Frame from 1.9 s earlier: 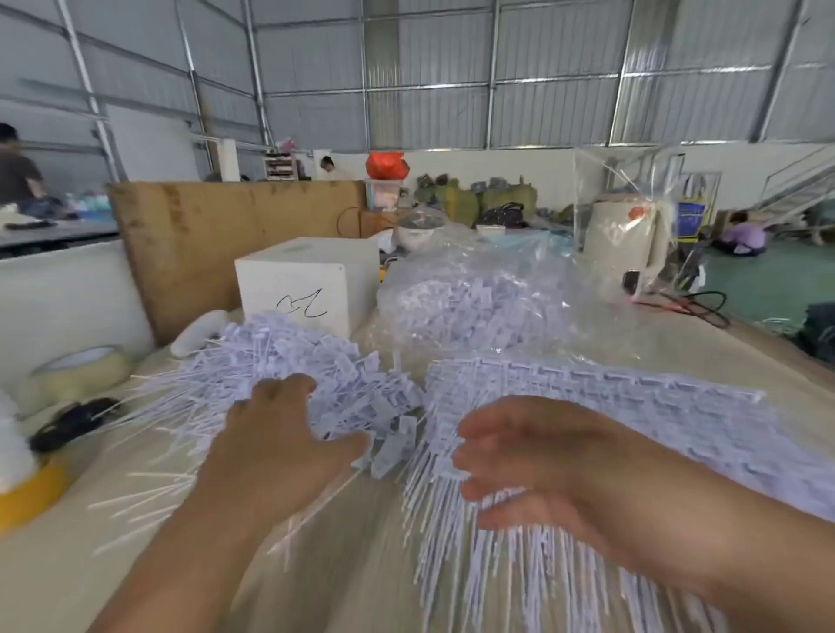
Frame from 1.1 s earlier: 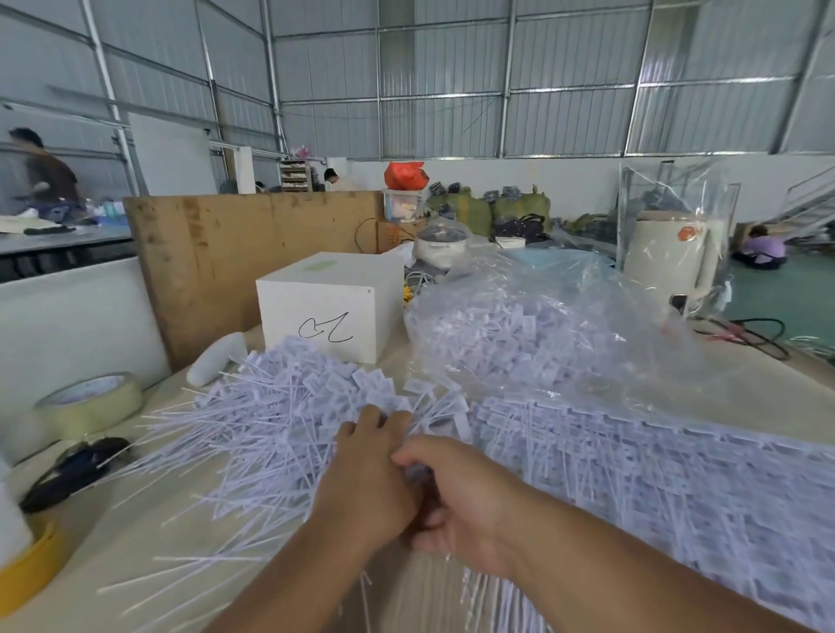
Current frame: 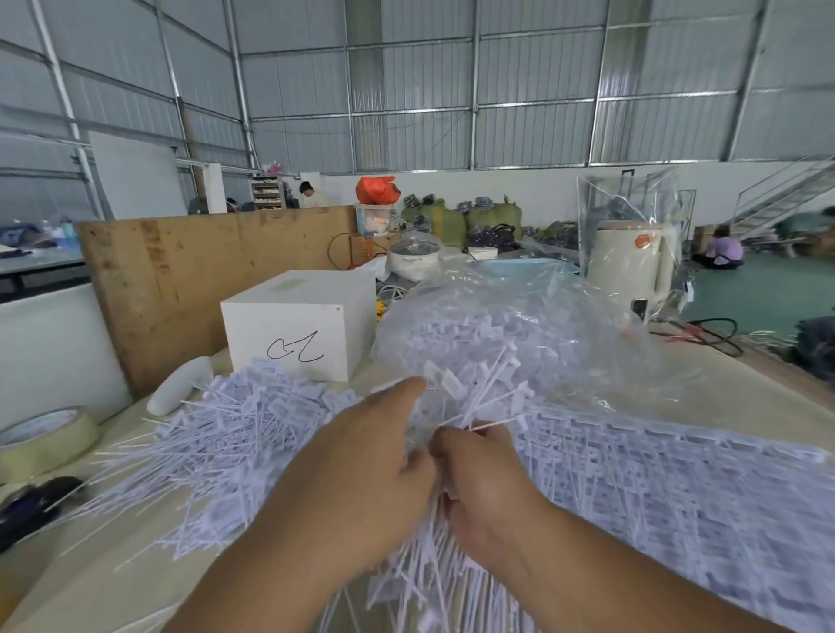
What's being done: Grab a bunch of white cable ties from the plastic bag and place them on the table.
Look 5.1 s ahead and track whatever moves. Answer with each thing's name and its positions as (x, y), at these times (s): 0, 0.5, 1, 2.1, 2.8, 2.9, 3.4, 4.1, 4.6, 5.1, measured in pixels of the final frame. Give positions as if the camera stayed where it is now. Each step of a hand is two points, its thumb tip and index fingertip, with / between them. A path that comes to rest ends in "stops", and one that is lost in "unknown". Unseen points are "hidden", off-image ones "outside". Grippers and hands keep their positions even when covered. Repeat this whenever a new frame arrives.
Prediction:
clear plastic bag of cable ties: (493, 333) (493, 333) (493, 333) (493, 333) (515, 330) (517, 330) (521, 339) (522, 329) stops
bunch of white cable ties: (457, 450) (447, 471) (493, 447) (525, 444) (549, 445) (541, 446) (524, 440) (536, 430) (556, 424) (532, 387)
left hand: (427, 433)/(435, 351) (466, 428)/(446, 412) (471, 385)/(455, 369) (552, 372)/(571, 414) (459, 315)/(458, 327) (464, 296)/(463, 313) (462, 377)/(433, 376) (435, 347)/(425, 357) (431, 360)/(431, 361) (462, 384)/(463, 395)
right hand: (428, 458)/(438, 432) (418, 461)/(417, 441) (444, 459)/(444, 417) (488, 435)/(500, 419) (538, 482)/(542, 444) (525, 483)/(525, 443) (529, 483)/(512, 466) (547, 474)/(524, 439) (578, 470)/(536, 425) (540, 428)/(508, 382)

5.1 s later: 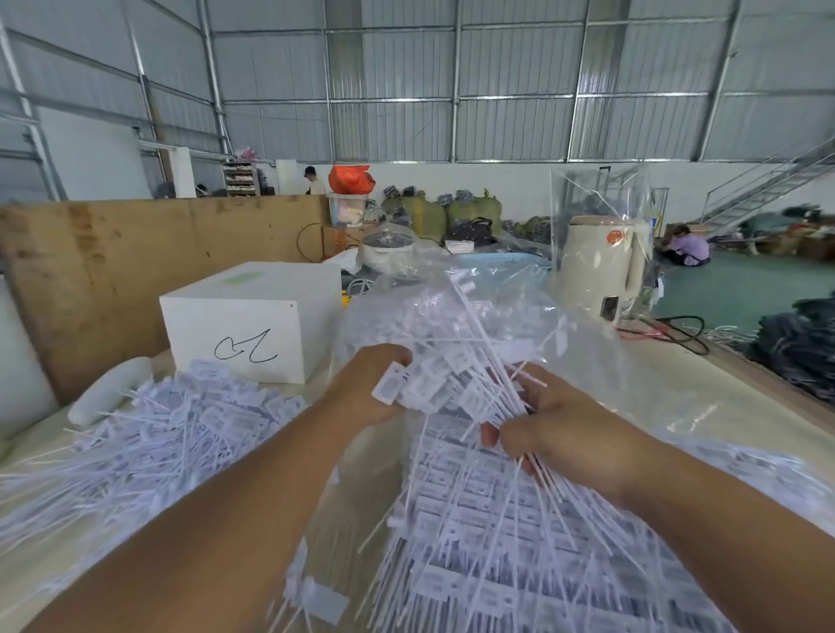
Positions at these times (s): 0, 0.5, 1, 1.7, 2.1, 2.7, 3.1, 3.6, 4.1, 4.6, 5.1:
clear plastic bag of cable ties: (483, 326) (485, 337) (489, 335) (498, 338) (481, 320) (484, 327) (477, 323) (470, 323) (472, 316) (468, 312) (455, 332)
bunch of white cable ties: (489, 398) (469, 437) (444, 426) (445, 421) (493, 368) (463, 395) (482, 385) (476, 397) (459, 380) (454, 382) (494, 372)
left hand: (420, 390)/(420, 403) (400, 302)/(404, 306) (408, 289)/(405, 302) (407, 279)/(403, 310) (339, 361)/(365, 326) (372, 336)/(377, 283) (333, 319)/(333, 296) (365, 310)/(362, 317) (400, 372)/(421, 356) (381, 325)/(382, 329) (352, 432)/(371, 412)
right hand: (496, 446)/(464, 392) (486, 483)/(457, 442) (457, 460)/(449, 437) (446, 454)/(435, 450) (469, 388)/(477, 399) (428, 404)/(443, 410) (467, 390)/(481, 416) (456, 419)/(461, 427) (430, 391)/(448, 412) (420, 388)/(428, 408) (461, 363)/(465, 379)

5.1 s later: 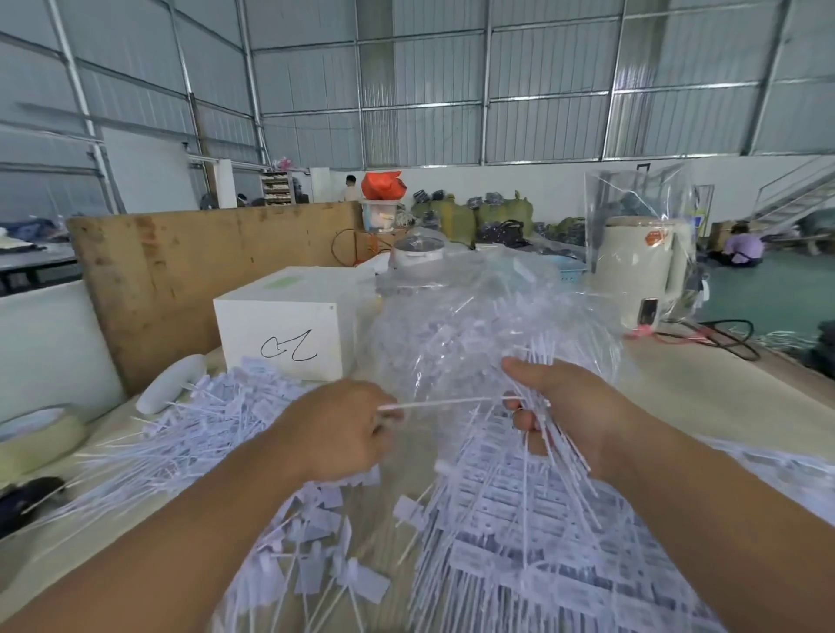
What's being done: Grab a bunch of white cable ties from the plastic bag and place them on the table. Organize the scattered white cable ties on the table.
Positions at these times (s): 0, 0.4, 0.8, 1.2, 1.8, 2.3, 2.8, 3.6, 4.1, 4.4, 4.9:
clear plastic bag of cable ties: (489, 333) (484, 329) (492, 334) (481, 333) (477, 333) (475, 340) (480, 350) (468, 350) stops
bunch of white cable ties: (528, 372) (497, 374) (492, 359) (498, 327) hidden hidden hidden hidden hidden hidden hidden
bunch of white cable ties: hidden hidden hidden hidden hidden hidden hidden (292, 536) (292, 536) (332, 553) (327, 563)
left hand: (391, 426)/(408, 408) (421, 381)/(430, 363) (355, 386)/(368, 405) (350, 409)/(354, 394) (347, 406)/(350, 391) (324, 411)/(327, 390) (319, 427)/(322, 397) (319, 410)/(297, 408) (318, 521)/(261, 461) (404, 591)/(327, 505) (349, 587)/(289, 510)
right hand: (497, 363)/(500, 378) (470, 378)/(472, 385) (488, 338)/(494, 329) (455, 326)/(466, 302) (442, 336)/(436, 327) (465, 446)/(443, 428) (482, 332)/(482, 343) (414, 426)/(407, 438) (418, 449)/(395, 457) (411, 467)/(392, 478) (375, 577)/(411, 590)

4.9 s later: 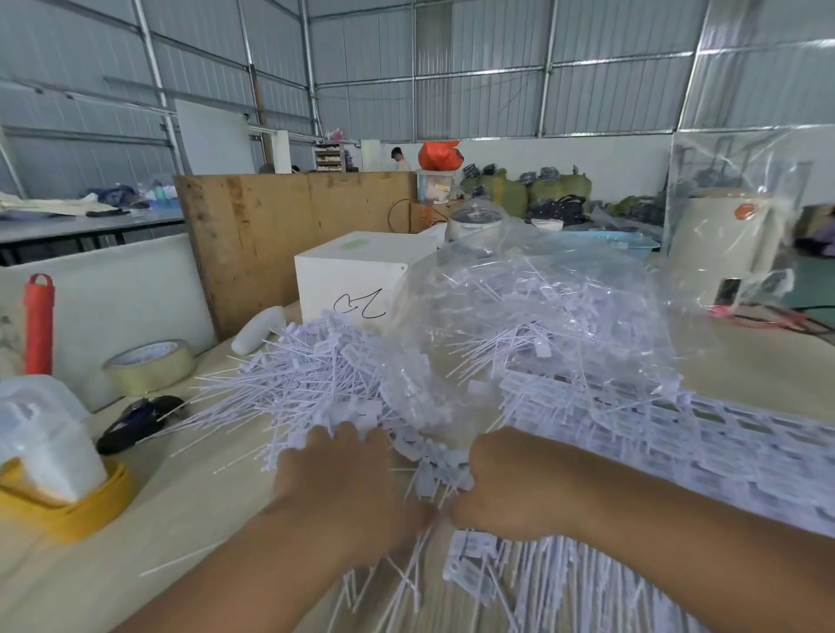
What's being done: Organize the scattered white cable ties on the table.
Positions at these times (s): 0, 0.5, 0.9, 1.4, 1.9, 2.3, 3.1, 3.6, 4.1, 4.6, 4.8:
bunch of white cable ties: (417, 480) (425, 494) (397, 477) (404, 451) (399, 444) (397, 429) (382, 388) (385, 371) (418, 382) (411, 414) (410, 423)
left hand: (436, 503)/(377, 438) (444, 488)/(424, 425) (422, 462)/(367, 360) (418, 464)/(402, 408) (431, 474)/(388, 385) (413, 467)/(400, 419) (415, 426)/(388, 362) (365, 379)/(374, 345) (350, 393)/(314, 414) (368, 475)/(373, 462) (393, 497)/(390, 484)
right hand: (459, 497)/(496, 507) (422, 470)/(421, 493) (408, 464)/(425, 479) (379, 420)/(378, 431) (387, 422)/(392, 426) (372, 404)/(376, 417) (365, 387)/(363, 391) (372, 403)/(387, 387) (414, 401)/(458, 349) (392, 450)/(466, 383) (391, 457)/(452, 384)

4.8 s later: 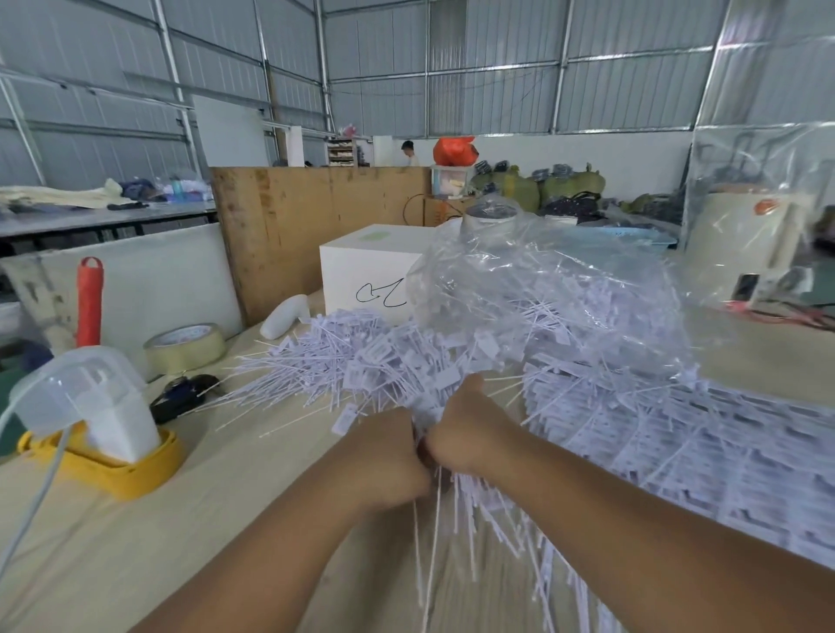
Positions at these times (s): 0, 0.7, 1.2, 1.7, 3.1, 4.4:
bunch of white cable ties: (437, 402) (442, 381) (447, 372) (460, 368) (471, 370) (429, 393)
left hand: (422, 469)/(419, 457) (430, 431)/(451, 418) (434, 442)/(426, 437) (492, 463)/(483, 467) (516, 472)/(492, 482) (433, 447)/(432, 463)
right hand: (419, 434)/(475, 368) (432, 412)/(484, 349) (451, 402)/(459, 371) (472, 410)/(470, 377) (482, 404)/(484, 367) (420, 423)/(438, 415)

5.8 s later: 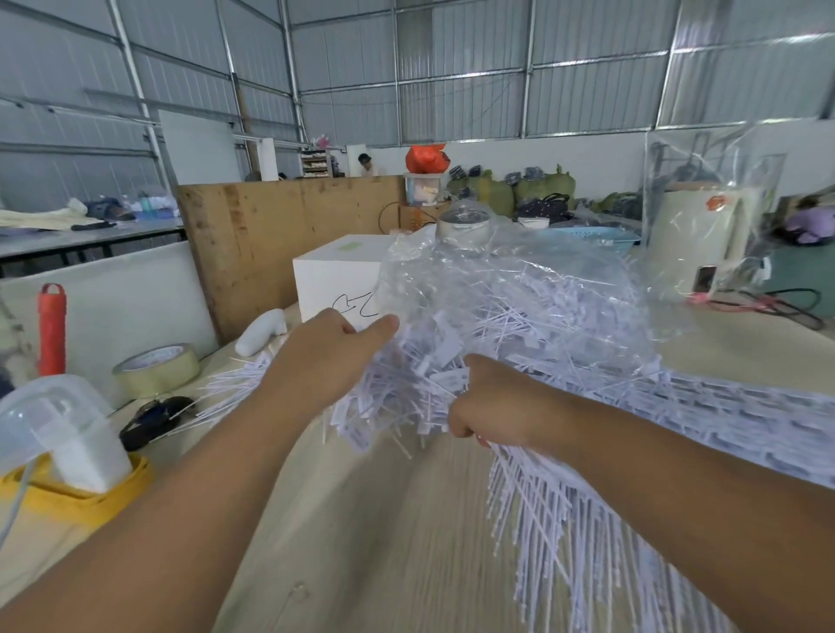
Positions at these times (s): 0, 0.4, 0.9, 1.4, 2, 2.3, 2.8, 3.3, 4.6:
clear plastic bag of cable ties: (519, 300) (521, 287) (509, 289) (506, 299) (478, 308) (531, 287) (534, 276) (526, 280) (539, 282)
bunch of white cable ties: (444, 385) (505, 355) (581, 341) (627, 320) (589, 310) (543, 355) (480, 368) (455, 341) (431, 373)
left hand: (391, 310)/(349, 349) (404, 328)/(396, 369) (401, 342)/(392, 352) (396, 384)/(385, 376) (450, 284)/(451, 299) (476, 218)/(492, 238) (484, 273)/(491, 291) (402, 341)/(396, 293) (484, 231)/(471, 238)
right hand: (458, 425)/(453, 372) (544, 396)/(530, 341) (615, 385)/(594, 324) (639, 369)/(648, 341) (601, 361)/(604, 322) (555, 392)/(552, 342) (454, 377)/(459, 377) (450, 368)/(451, 370) (449, 380)/(446, 380)

